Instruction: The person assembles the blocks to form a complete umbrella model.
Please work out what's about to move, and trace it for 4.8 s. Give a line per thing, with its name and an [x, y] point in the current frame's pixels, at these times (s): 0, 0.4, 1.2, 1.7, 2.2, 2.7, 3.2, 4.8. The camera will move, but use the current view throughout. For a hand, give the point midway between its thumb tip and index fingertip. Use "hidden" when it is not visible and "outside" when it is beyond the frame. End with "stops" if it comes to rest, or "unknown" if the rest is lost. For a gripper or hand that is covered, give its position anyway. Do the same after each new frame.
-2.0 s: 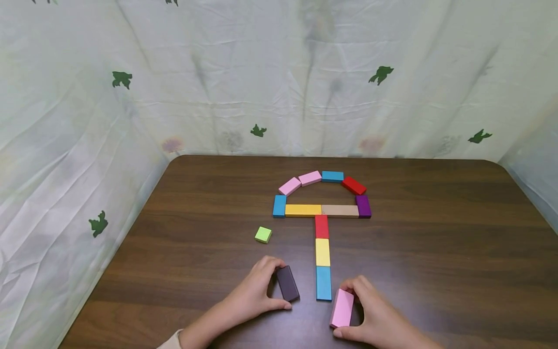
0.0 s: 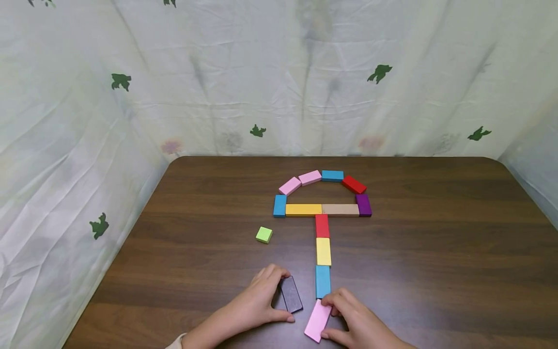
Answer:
right hand: [311, 320] [308, 315] [302, 315] [305, 300] [305, 303] [305, 314] [304, 313] unknown

